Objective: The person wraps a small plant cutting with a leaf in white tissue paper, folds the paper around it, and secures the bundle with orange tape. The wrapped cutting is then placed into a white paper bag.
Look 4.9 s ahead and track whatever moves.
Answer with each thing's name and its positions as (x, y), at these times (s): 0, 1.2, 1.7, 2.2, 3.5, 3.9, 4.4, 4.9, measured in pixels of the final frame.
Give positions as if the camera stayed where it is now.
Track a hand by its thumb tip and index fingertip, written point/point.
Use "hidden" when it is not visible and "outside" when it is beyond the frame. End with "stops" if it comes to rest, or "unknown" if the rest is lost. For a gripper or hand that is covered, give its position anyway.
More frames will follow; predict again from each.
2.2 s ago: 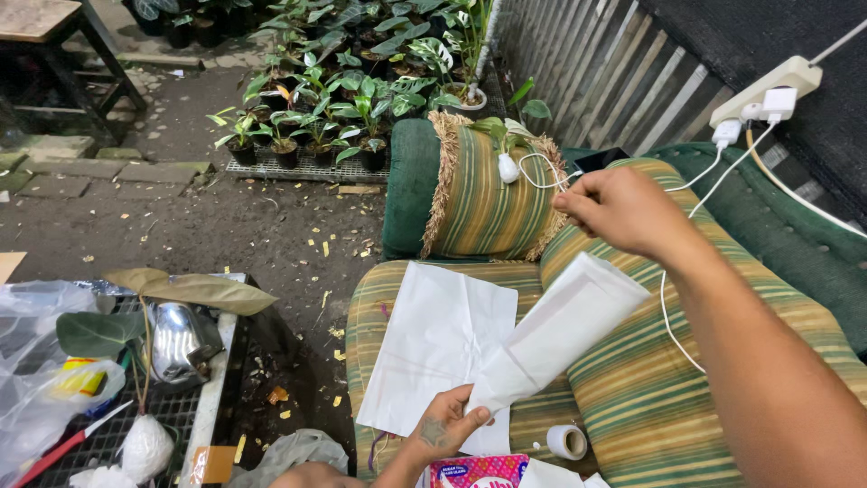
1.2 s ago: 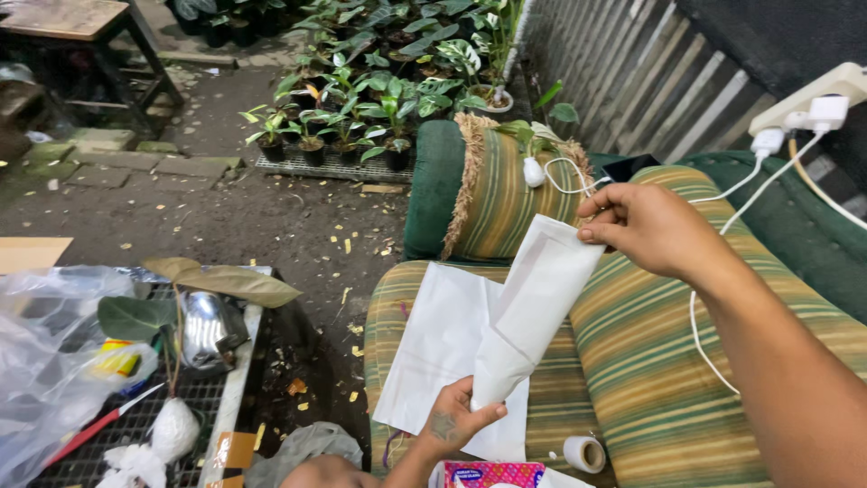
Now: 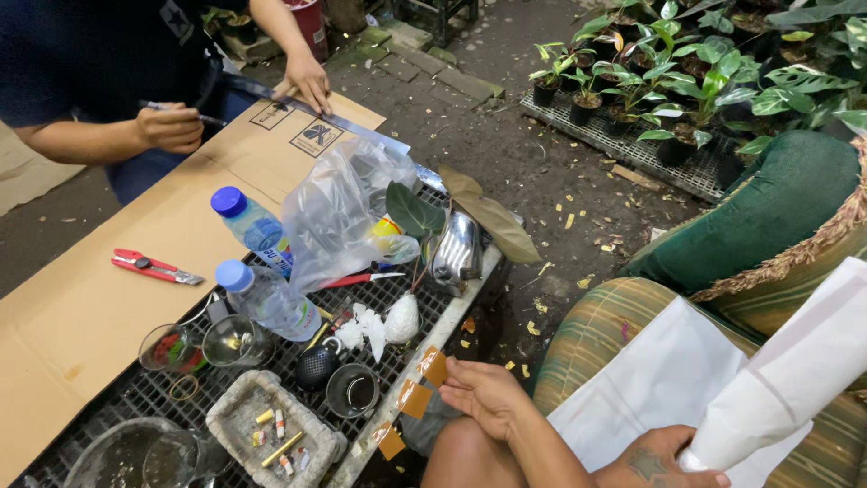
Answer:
white paper-wrapped plant bundle: (783, 369) (780, 356) (800, 374) (824, 390) (811, 383) (806, 383) stops
piece of orange tape: (433, 366) (568, 431) outside (725, 486) (709, 467) (703, 479) stops
left hand: (721, 478)/(704, 456) (727, 483)/(728, 440) (686, 430)/(738, 451) (699, 444)/(745, 457) (726, 474)/(725, 455) (700, 448)/(713, 448) (694, 445)/(710, 456) (691, 445)/(712, 470)
right hand: (455, 364)/(445, 369) (585, 451)/(588, 438) outside outside/(736, 487) (726, 474)/(723, 475) (725, 472)/(716, 470) (722, 471)/(738, 474) (716, 472)/(759, 486)

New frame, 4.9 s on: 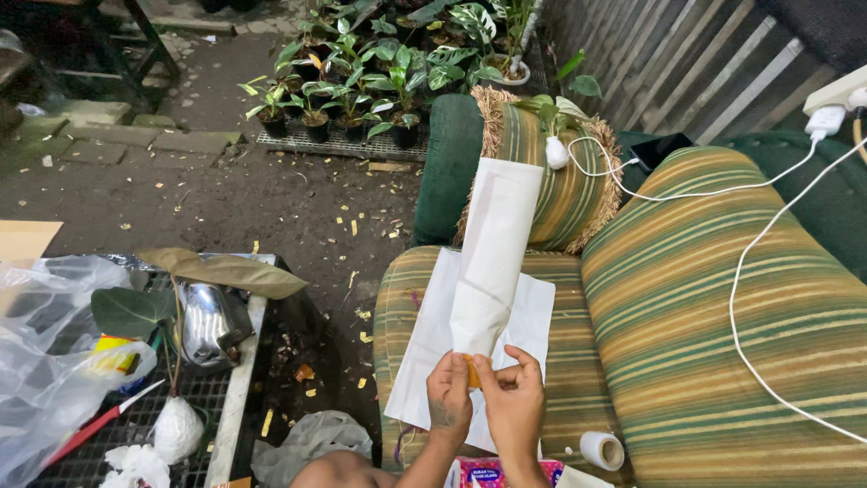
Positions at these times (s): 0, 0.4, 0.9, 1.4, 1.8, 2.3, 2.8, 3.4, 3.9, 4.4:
white paper-wrapped plant bundle: (493, 268) (490, 279) (486, 282) (490, 281) (471, 254) (509, 245) (541, 405) (572, 447) (584, 465) (579, 464)
piece of orange tape: (471, 371) (473, 376) (490, 364) (493, 364) (490, 348) (487, 341) hidden hidden (559, 411) (555, 407)
left hand: (455, 354)/(479, 362) (453, 356)/(483, 362) (471, 358)/(498, 350) (470, 365)/(494, 354) (471, 351)/(494, 339) (504, 350)/(465, 303) (582, 424)/(495, 365) (612, 444)/(563, 427) (612, 455)/(562, 448) (605, 451)/(559, 449)
right hand: (477, 362)/(507, 351) (493, 364)/(487, 352) (520, 354)/(499, 343) (520, 360)/(506, 342) (506, 354)/(498, 322) (522, 372)/(504, 325) (539, 412)/(522, 374) (578, 432)/(554, 383) outside/(580, 433) outside/(567, 434)

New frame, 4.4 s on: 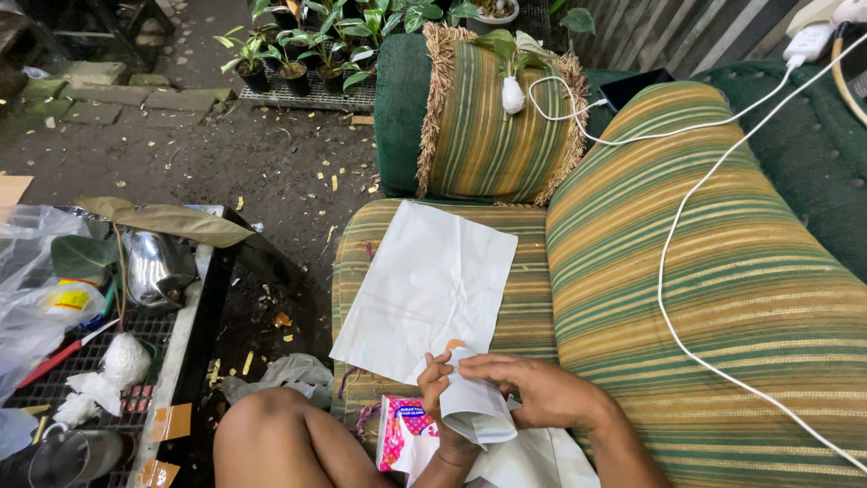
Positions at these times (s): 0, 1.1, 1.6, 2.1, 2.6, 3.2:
white paper-wrapped plant bundle: (471, 399) (480, 376) (479, 406) (478, 379) (483, 357) (484, 345)
left hand: (506, 388)/(450, 384) (467, 382)/(464, 344) (444, 414)/(468, 389) (460, 390)/(470, 362) (474, 362)/(476, 337) (468, 351)/(475, 337)
right hand: (498, 425)/(461, 370) (491, 397)/(481, 359) (494, 418)/(473, 382) (495, 390)/(483, 362) (490, 370)/(491, 346) (494, 353)/(494, 337)

